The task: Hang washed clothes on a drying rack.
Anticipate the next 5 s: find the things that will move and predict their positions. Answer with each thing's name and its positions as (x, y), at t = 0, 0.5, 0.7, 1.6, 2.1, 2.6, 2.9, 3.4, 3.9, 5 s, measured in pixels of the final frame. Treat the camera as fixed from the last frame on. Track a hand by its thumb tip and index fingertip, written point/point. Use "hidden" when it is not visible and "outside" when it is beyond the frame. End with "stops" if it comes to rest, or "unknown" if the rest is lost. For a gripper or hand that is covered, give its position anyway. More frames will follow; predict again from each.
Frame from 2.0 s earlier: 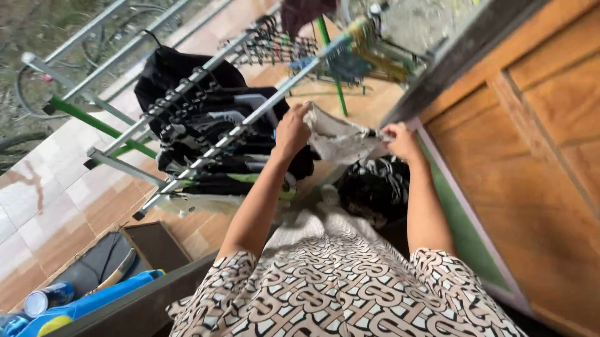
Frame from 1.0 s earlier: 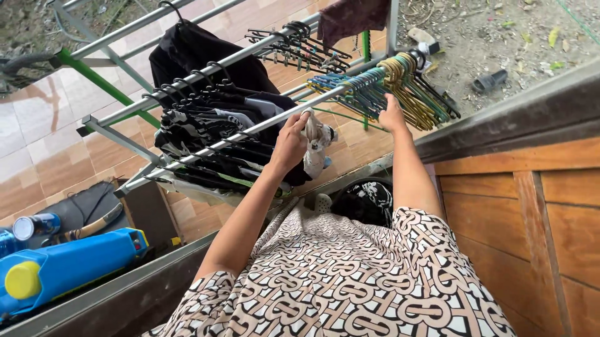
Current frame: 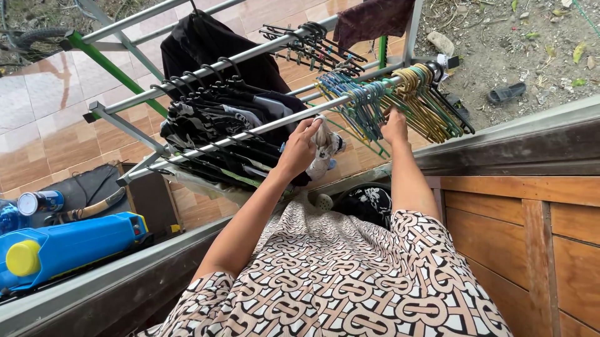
white garment with black speckles: (324, 150) (333, 143) (330, 146) (315, 152) (329, 174) (310, 175) (312, 169) (326, 175) (319, 191) (343, 191)
grey hanger with heart shape: (386, 110) (385, 104) (384, 103) (409, 126) (367, 143) (359, 145) (315, 128) (332, 136) (359, 143) (348, 135)
left hand: (309, 143)/(321, 119) (319, 134)/(333, 109) (315, 134)/(330, 109) (303, 125)/(318, 107) (338, 143)/(349, 132) (318, 124)/(324, 123) (280, 109)/(288, 106) (302, 133)/(308, 131) (280, 157)/(283, 139) (291, 134)/(292, 120)
right hand: (381, 122)/(386, 111) (387, 117)/(392, 109) (384, 118)/(390, 109) (434, 143)/(441, 135) (383, 168)/(387, 163) (321, 189)/(323, 168) (354, 185)/(356, 178) (354, 156)/(364, 141) (388, 158)/(395, 160) (378, 154)/(368, 152)

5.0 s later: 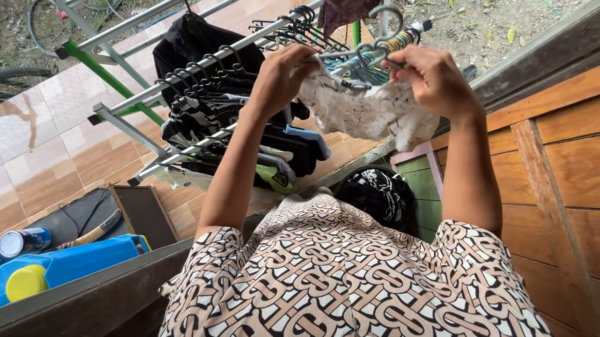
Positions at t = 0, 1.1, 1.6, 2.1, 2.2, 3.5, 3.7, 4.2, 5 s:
white garment with black speckles: (367, 110) (374, 71) (398, 68) (395, 61) (395, 64) (382, 85) (372, 80) (363, 95) (334, 85)
grey hanger with heart shape: (367, 54) (445, 14) (477, 11) (507, 8) (495, 9) (434, 27) (432, 25) (381, 44) (308, 37)
left hand: (316, 66)/(316, 53) (304, 128)/(305, 111) (273, 109)/(270, 114) (267, 125)/(266, 115) (284, 131)/(280, 131) (262, 70)/(259, 60) (254, 72)/(244, 53) (304, 65)/(289, 41) (274, 41)/(273, 45)
right hand: (395, 66)/(386, 66) (465, 22)/(459, 19) (503, 14)/(500, 10) (501, 16)/(497, 20) (498, 20)/(491, 32) (469, 41)/(462, 42) (466, 42)/(459, 41) (422, 51)/(412, 53) (435, 75)/(425, 71)

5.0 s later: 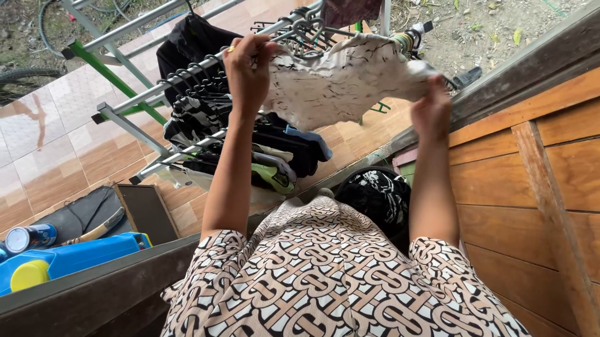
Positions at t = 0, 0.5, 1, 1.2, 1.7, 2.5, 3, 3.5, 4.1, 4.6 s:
white garment with black speckles: (336, 84) (324, 100) (339, 111) (346, 108) (350, 100) (363, 75) (380, 73) (381, 80) (369, 87) (354, 59)
grey hanger with heart shape: (309, 36) (325, 47) (336, 53) (357, 49) (374, 36) (400, 14) (445, 13) (460, 12) (443, 39) outside
left hand: (275, 40)/(275, 44) (291, 50)/(285, 54) (297, 59)/(294, 54) (304, 71)/(291, 61) (311, 66)/(308, 64) (304, 113)/(301, 101) (310, 127)/(310, 119) (305, 143)/(303, 133) (259, 114)/(263, 113) (223, 91)/(215, 62)
right hand: (437, 75)/(427, 71) (394, 61)/(396, 49) (377, 58)/(379, 63) (400, 57)/(410, 52) (410, 48)/(422, 48) (444, 25)/(449, 31) (471, 28)/(473, 37) (484, 41)/(483, 44) (453, 67)/(458, 75) (441, 27)/(449, 37)

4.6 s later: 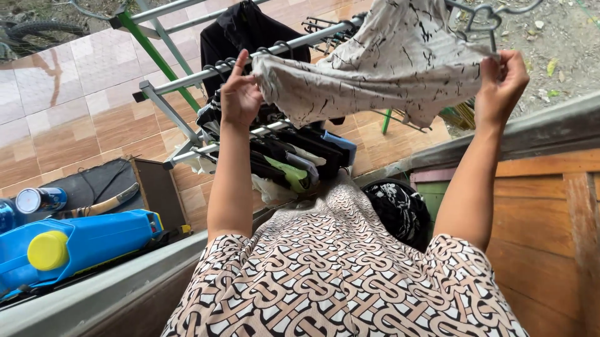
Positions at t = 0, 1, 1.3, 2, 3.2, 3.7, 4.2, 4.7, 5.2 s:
white garment with black speckles: (389, 70) outside outside outside outside outside outside outside outside
grey hanger with heart shape: (481, 21) outside outside outside outside outside outside outside outside
left hand: (251, 80)/(246, 49) outside outside outside outside outside (255, 4)/outside outside outside
right hand: (484, 53)/(489, 64) outside outside outside outside unknown

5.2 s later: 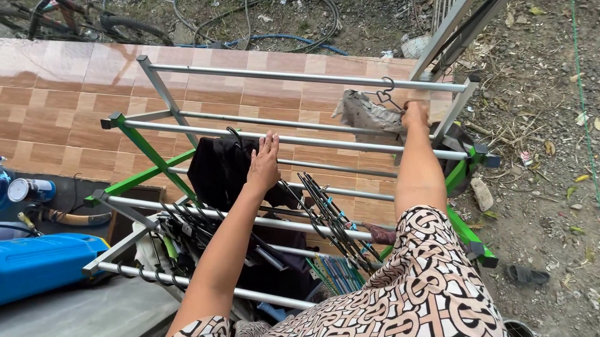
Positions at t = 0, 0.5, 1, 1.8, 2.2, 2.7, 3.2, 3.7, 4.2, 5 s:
white garment with black speckles: (370, 117) (378, 120) (374, 136) (374, 136) (374, 136) hidden hidden hidden hidden hidden
grey hanger with heart shape: (385, 97) (386, 102) (375, 111) (375, 111) hidden hidden hidden hidden hidden hidden
small black garment: hidden hidden hidden hidden hidden hidden hidden (316, 315) (316, 315) (299, 310)
left hand: (271, 166)/(276, 134) (270, 166)/(274, 135) (277, 168)/(281, 136) (243, 238)/(236, 214) (224, 279)/(219, 252) (183, 290)/(188, 263) (216, 306)/(218, 278) (248, 318)/(267, 295) (275, 291)/(290, 280) (300, 299)/(302, 298)
right hand: (405, 116)/(404, 105) (403, 122)/(406, 112) (397, 133)/(409, 124) (342, 226)/(369, 200) (328, 273)/(355, 252) (284, 319)/(306, 302) outside outside (289, 326)/(302, 322) (294, 310)/(310, 307)

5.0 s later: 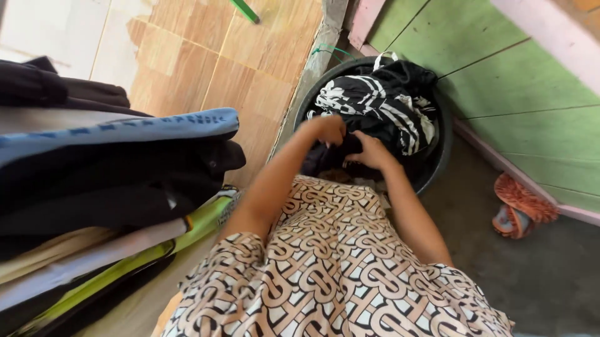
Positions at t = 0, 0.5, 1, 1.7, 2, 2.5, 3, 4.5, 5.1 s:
small black garment: (341, 148) (355, 149) outside hidden hidden hidden hidden hidden hidden
left hand: (337, 142)/(339, 140) (371, 113)/(378, 112) outside unknown
right hand: (349, 158)/(354, 130) (368, 122)/(370, 105) (598, 46)/outside unknown

